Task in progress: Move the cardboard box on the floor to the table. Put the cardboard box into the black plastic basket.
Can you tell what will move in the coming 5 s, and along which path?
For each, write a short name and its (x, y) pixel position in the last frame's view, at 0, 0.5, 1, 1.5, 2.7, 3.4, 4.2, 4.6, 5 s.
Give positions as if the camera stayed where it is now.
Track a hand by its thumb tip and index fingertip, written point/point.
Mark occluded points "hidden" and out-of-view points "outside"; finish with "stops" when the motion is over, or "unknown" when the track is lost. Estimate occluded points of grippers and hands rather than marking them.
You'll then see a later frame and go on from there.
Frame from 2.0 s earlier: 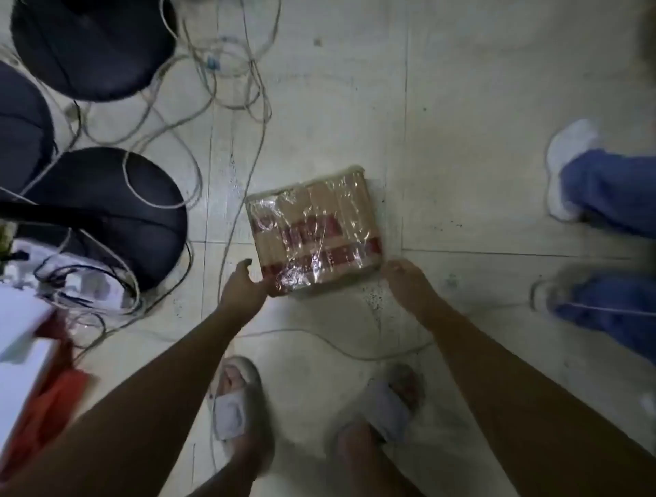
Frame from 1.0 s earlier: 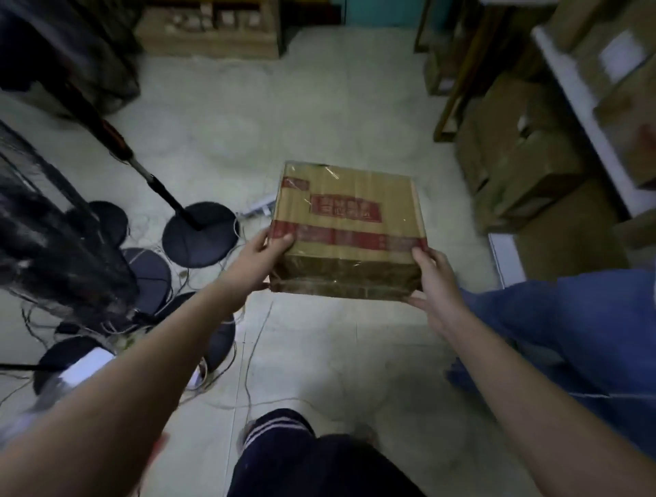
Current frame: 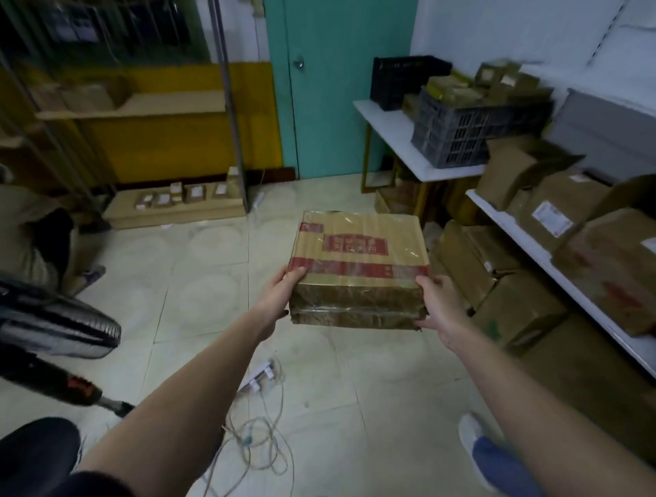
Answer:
taped cardboard box with red stripe: (359, 266) (334, 204) (331, 146) (327, 111) (359, 80) (380, 93) (395, 98) (395, 100) (389, 97)
left hand: (303, 267)/(304, 264) (295, 202)/(295, 203) (300, 143)/(297, 144) (301, 107)/(299, 105) (343, 74)/(342, 74) (370, 87)/(372, 85) (387, 96)/(395, 94) (380, 101)/(393, 96) (376, 99)/(388, 94)
right hand: (419, 275)/(421, 277) (379, 206)/(383, 209) (368, 148)/(369, 152) (356, 112)/(360, 118) (377, 83)/(379, 88) (384, 102)/(387, 109) (400, 97)/(408, 104) (399, 101)/(402, 113) (398, 97)/(396, 108)

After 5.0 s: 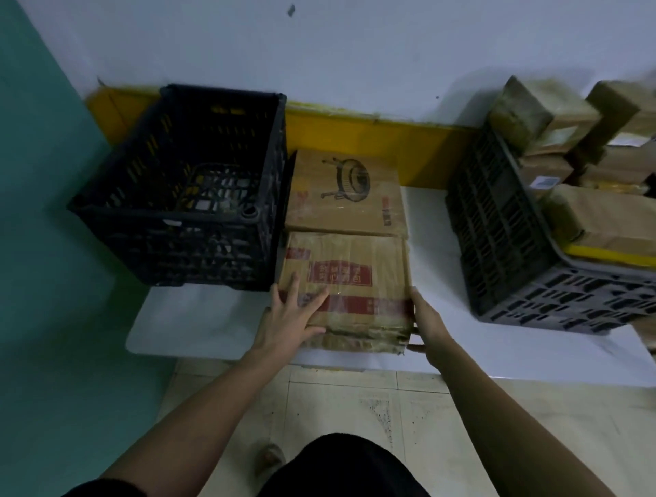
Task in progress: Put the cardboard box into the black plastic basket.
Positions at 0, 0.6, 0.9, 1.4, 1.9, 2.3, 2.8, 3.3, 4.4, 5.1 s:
taped cardboard box with red stripe: (345, 289) (398, 282) (393, 278) (427, 199) (473, 97) (444, 127) (437, 146) (450, 86) (473, 100) (349, 64)
left hand: (326, 328)/(325, 285) (387, 275)/(365, 238) (395, 267)/(366, 220) (420, 176)/(400, 128) (446, 89)/(381, 94) (371, 109)/(348, 107) (361, 77)/(336, 78) (449, 155)/(377, 100) (395, 160)/(365, 73) (244, 63)/(226, 43)
right hand: (412, 288)/(400, 300) (453, 274)/(437, 282) (426, 258)/(422, 277) (462, 174)/(447, 191) (411, 165)/(453, 99) (450, 152)/(453, 117) (502, 164)/(484, 170) (464, 159)/(464, 170) (478, 163)/(529, 124) (387, 108)/(417, 80)

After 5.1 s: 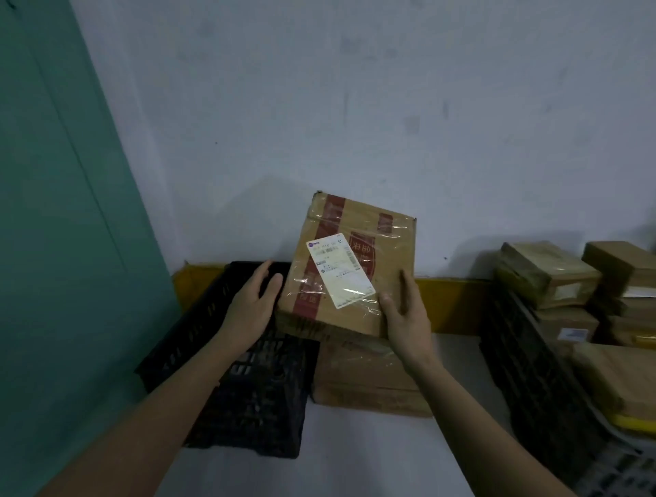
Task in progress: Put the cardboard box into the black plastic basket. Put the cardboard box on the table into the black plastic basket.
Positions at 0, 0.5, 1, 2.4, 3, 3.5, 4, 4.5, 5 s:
taped cardboard box with red stripe: (348, 268) (261, 265) (249, 309) (249, 322) stops
flat cardboard box with grill drawing: (369, 377) (369, 377) (369, 377) (369, 377) (369, 377) (369, 377) (369, 377) (383, 354) (384, 357)
left hand: (278, 271)/(268, 255) (206, 304)/(204, 296) (188, 335)/(186, 301) (186, 342)/(186, 303) (211, 314)/(202, 292) (308, 285)/(301, 269) (360, 354)/(350, 334) (345, 379)/(325, 360) (352, 390)/(333, 380)
right hand: (383, 291)/(407, 268) (280, 267)/(306, 254) (268, 302)/(283, 290) (264, 327)/(278, 308) (255, 297)/(266, 298) (354, 288)/(361, 287) (415, 352)/(426, 349) (432, 373)/(441, 382) (434, 375)/(433, 384)

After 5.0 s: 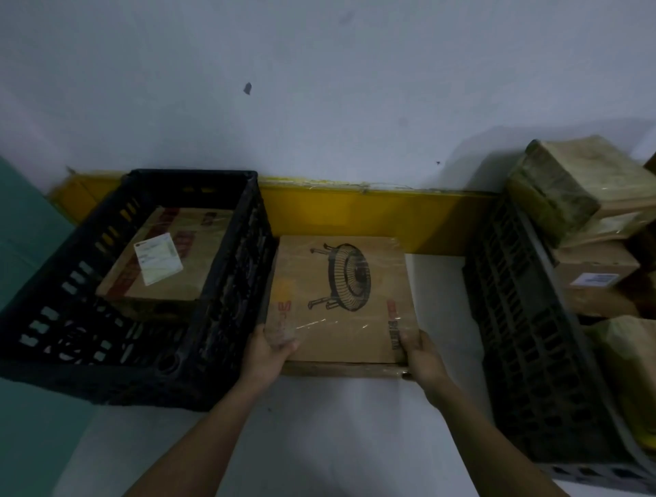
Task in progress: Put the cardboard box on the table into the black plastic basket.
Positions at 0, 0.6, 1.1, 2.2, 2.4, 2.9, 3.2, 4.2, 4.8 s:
flat cardboard box with grill drawing: (341, 304) (355, 279) (351, 248) (357, 271) (363, 265) (358, 236) (356, 214) (286, 179) (88, 171)
left hand: (299, 346)/(278, 330) (304, 284)/(280, 269) (354, 273)/(309, 230) (283, 258)/(265, 236) (278, 268)/(260, 261) (276, 252)/(267, 237) (263, 225)/(247, 192) (124, 191)/(111, 156) outside
right hand: (402, 326)/(400, 331) (419, 335)/(426, 331) (355, 242)/(373, 233) (441, 287)/(423, 286) (456, 297)/(439, 285) (449, 267)/(433, 265) (484, 214)/(432, 224) (370, 185)/(347, 198) (193, 274)/(221, 272)

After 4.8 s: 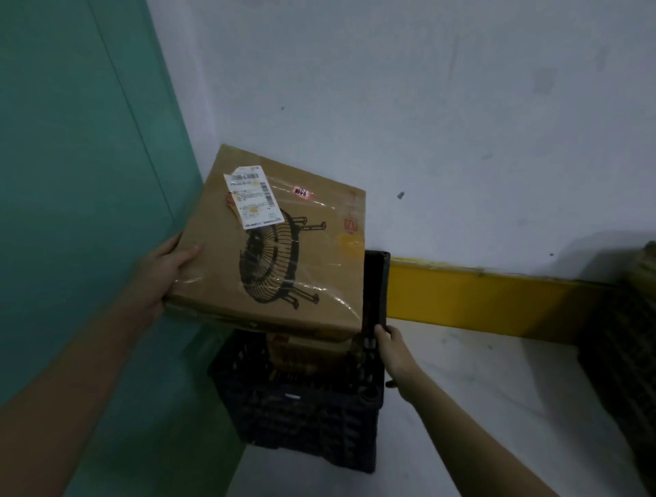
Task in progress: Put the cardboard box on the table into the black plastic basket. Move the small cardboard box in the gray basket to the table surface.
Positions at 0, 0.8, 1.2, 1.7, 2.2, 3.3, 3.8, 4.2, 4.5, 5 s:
flat cardboard box with grill drawing: (275, 244) (300, 311) (297, 310) (300, 308) (311, 294) stops
small tape-wrapped cardboard box: (644, 268) (644, 268) (644, 268) (644, 268) (644, 268) (644, 268) (644, 268) outside outside outside
left hand: (199, 248)/(192, 233) (256, 294)/(241, 283) (263, 297)/(242, 268) (266, 305)/(250, 266) (338, 305)/(334, 290) outside outside outside outside outside
right hand: (377, 324)/(385, 327) (383, 334)/(371, 341) (383, 335)/(370, 344) (381, 335)/(373, 343) (391, 320)/(403, 315) outside outside outside outside outside

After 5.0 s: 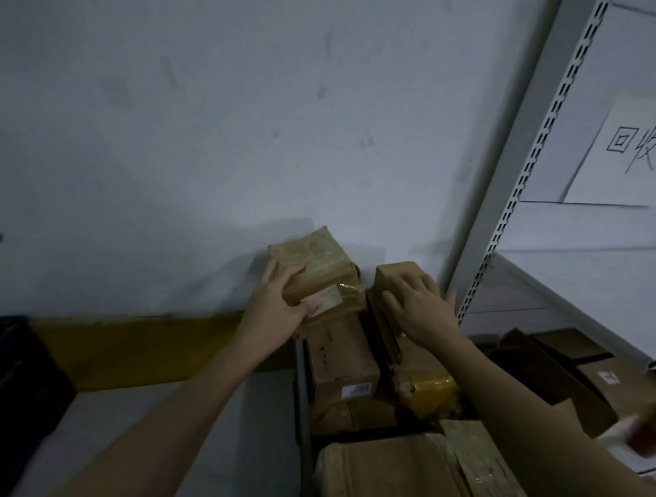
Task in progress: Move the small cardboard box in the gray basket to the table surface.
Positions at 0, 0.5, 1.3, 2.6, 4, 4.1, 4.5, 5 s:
small tape-wrapped cardboard box: (317, 275) (306, 275) (273, 303) (218, 325) (85, 407) (83, 407) (66, 413) (66, 413)
small plain brown cardboard box: (400, 285) (400, 285) (400, 285) (391, 281) (141, 393) (138, 393) (138, 398) (138, 398)
left hand: (322, 300)/(306, 264) (327, 311)/(293, 261) (219, 352)/(221, 318) (220, 308)/(196, 294) (86, 413)/(85, 407) (85, 410)/(83, 405) (111, 386)/(107, 368) (296, 362)/(279, 332)
right hand: (387, 290)/(388, 273) (330, 304)/(330, 250) (365, 340)/(371, 295) (391, 289)/(403, 273) (141, 423)/(133, 389) (133, 431)/(130, 392) (133, 402)/(148, 372) (358, 337)/(358, 315)

